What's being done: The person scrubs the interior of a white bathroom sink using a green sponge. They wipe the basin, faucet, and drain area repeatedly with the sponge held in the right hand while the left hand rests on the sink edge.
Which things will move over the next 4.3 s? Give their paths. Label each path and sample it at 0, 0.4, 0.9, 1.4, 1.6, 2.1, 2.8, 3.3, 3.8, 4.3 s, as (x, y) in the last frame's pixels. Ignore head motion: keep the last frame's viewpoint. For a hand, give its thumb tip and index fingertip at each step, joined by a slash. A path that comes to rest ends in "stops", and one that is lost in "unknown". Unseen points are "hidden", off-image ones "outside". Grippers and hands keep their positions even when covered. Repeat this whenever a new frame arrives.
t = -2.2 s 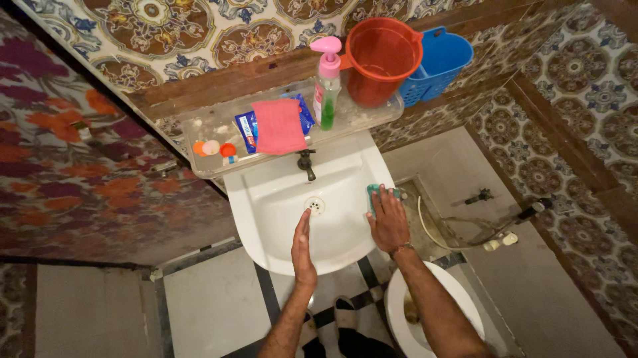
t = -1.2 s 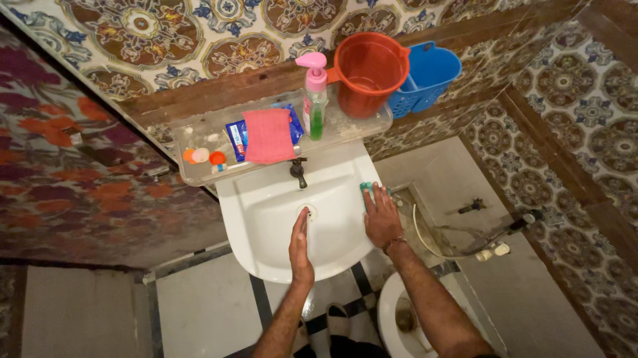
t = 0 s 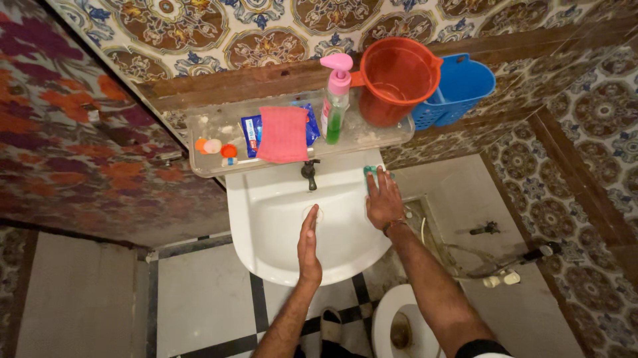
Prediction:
green sponge: (376, 177) (379, 181) (382, 200) (384, 204) (385, 198) (388, 194) (380, 204) (384, 197) (384, 187) (377, 178)
left hand: (309, 231)/(313, 208) (312, 238)/(316, 214) (308, 242)/(315, 216) (301, 246)/(312, 223) (303, 246)/(313, 222) (311, 240)/(317, 215) (315, 244)/(318, 220) (310, 243)/(312, 220) (305, 239)/(308, 217) (303, 235)/(304, 214)
right hand: (368, 198)/(371, 173) (370, 202)/(374, 177) (375, 223)/(378, 197) (376, 225)/(379, 201) (379, 217)/(382, 193) (395, 199)/(395, 187) (384, 201)/(380, 199) (372, 197)/(379, 203) (376, 183)/(385, 181) (379, 181)/(378, 169)

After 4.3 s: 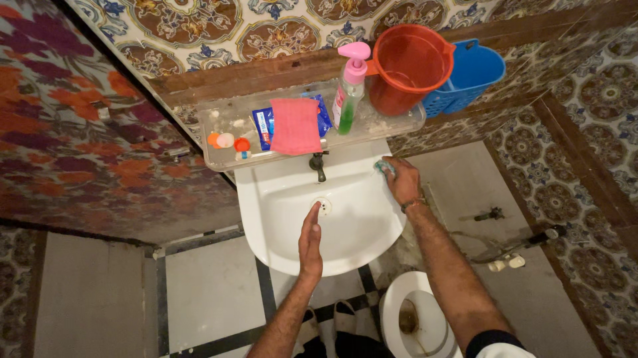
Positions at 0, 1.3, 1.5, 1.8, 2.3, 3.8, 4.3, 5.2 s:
green sponge: (385, 167) (385, 165) (384, 162) (382, 155) (382, 147) (363, 159) (351, 159) (354, 157)
left hand: (317, 225)/(316, 205) (317, 223)/(317, 204) (319, 221)/(319, 202) (320, 215)/(320, 197) (316, 205)/(314, 187) (300, 208)/(300, 189) (304, 202)/(304, 184) (278, 211)/(277, 192)
right hand: (387, 170)/(385, 157) (375, 188)/(376, 163) (375, 183)/(374, 160) (376, 180)/(377, 152) (368, 177)/(371, 142) (346, 183)/(351, 146) (337, 190)/(338, 150) (340, 190)/(344, 148)

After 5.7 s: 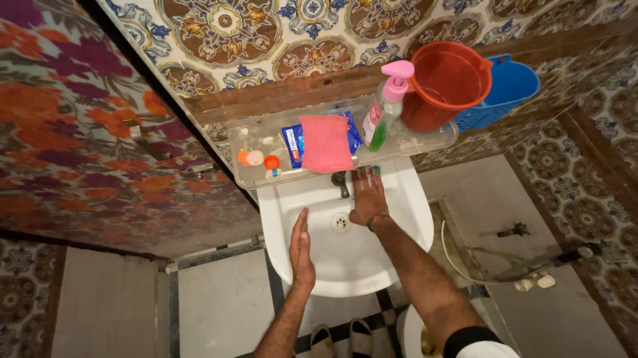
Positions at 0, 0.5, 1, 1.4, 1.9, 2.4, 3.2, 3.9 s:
green sponge: (369, 178) (365, 186) (383, 177) (370, 180) (358, 184) (382, 179) (359, 184) (354, 197)
left hand: (304, 233)/(303, 212) (307, 235)/(306, 213) (303, 237)/(302, 216) (299, 236)/(299, 214) (302, 237)/(302, 215) (299, 240)/(300, 218) (300, 242)/(299, 220) (292, 249)/(292, 225)
right hand: (356, 212)/(358, 169) (367, 215)/(355, 177) (367, 209)/(375, 166) (352, 209)/(362, 169) (352, 219)/(350, 180) (374, 211)/(376, 172) (342, 219)/(350, 174) (336, 226)/(346, 188)

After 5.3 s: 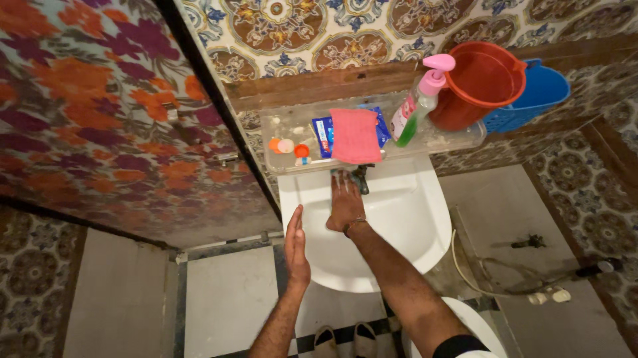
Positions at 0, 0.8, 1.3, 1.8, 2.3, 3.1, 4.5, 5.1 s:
green sponge: (347, 181) (329, 183) (341, 181) (320, 181) (311, 181) (303, 183) (296, 207) (295, 205)
left hand: (299, 231)/(298, 208) (295, 240)/(294, 217) (291, 237)/(291, 214) (282, 236)/(281, 213) (286, 234)/(288, 209) (269, 243)/(268, 221) (266, 254)/(266, 230) (243, 251)/(250, 226)
right hand: (334, 217)/(337, 175) (317, 213)/(319, 180) (324, 202)/(333, 177) (295, 194)/(310, 172) (294, 205)/(302, 179) (285, 205)/(293, 180) (283, 236)/(287, 205) (284, 235)/(289, 202)

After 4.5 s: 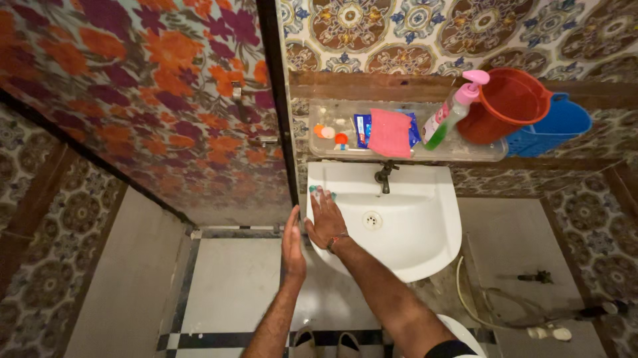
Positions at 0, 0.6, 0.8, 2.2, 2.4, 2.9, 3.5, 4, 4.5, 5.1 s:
green sponge: (322, 196) (322, 194) (318, 203) (317, 219) (316, 225) (325, 245) (349, 262) (369, 271) (377, 275) (410, 279)
left hand: (294, 227)/(295, 209) (274, 222)/(282, 204) (266, 226)/(276, 206) (267, 243)/(278, 222) (270, 243)/(281, 223) (282, 246)/(292, 226) (299, 254)/(306, 233) (313, 259)/(318, 237) (334, 260)/(337, 238) (349, 266)/(350, 242)
right hand: (306, 220)/(315, 194) (308, 220)/(317, 191) (305, 230)/(312, 201) (306, 244)/(312, 217) (310, 250)/(313, 224) (318, 273)/(321, 242) (330, 283)/(340, 254) (350, 293)/(360, 265) (354, 299)/(366, 270) (387, 304)/(398, 276)

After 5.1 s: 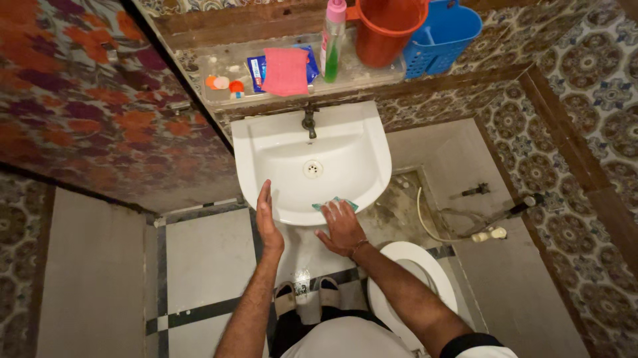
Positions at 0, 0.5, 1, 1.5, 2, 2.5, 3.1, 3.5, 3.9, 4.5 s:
green sponge: (335, 206) (322, 209) (319, 210) (327, 210) (346, 207) (362, 196) (347, 205) (333, 210) (317, 214) (312, 214)
left hand: (262, 202)/(266, 182) (251, 214)/(256, 192) (242, 215)/(250, 194) (257, 212)/(263, 192) (272, 218)/(275, 197) (284, 220)/(287, 200) (274, 221)/(278, 201) (262, 223)/(267, 202) (248, 226)/(255, 204) (247, 229)/(255, 207)
right hand: (317, 232)/(325, 206) (306, 229)/(310, 204) (311, 220)/(309, 199) (314, 225)/(317, 202) (336, 223)/(338, 202) (356, 209)/(358, 189) (332, 221)/(345, 198) (315, 228)/(329, 203) (293, 235)/(310, 207) (308, 224)/(305, 208)

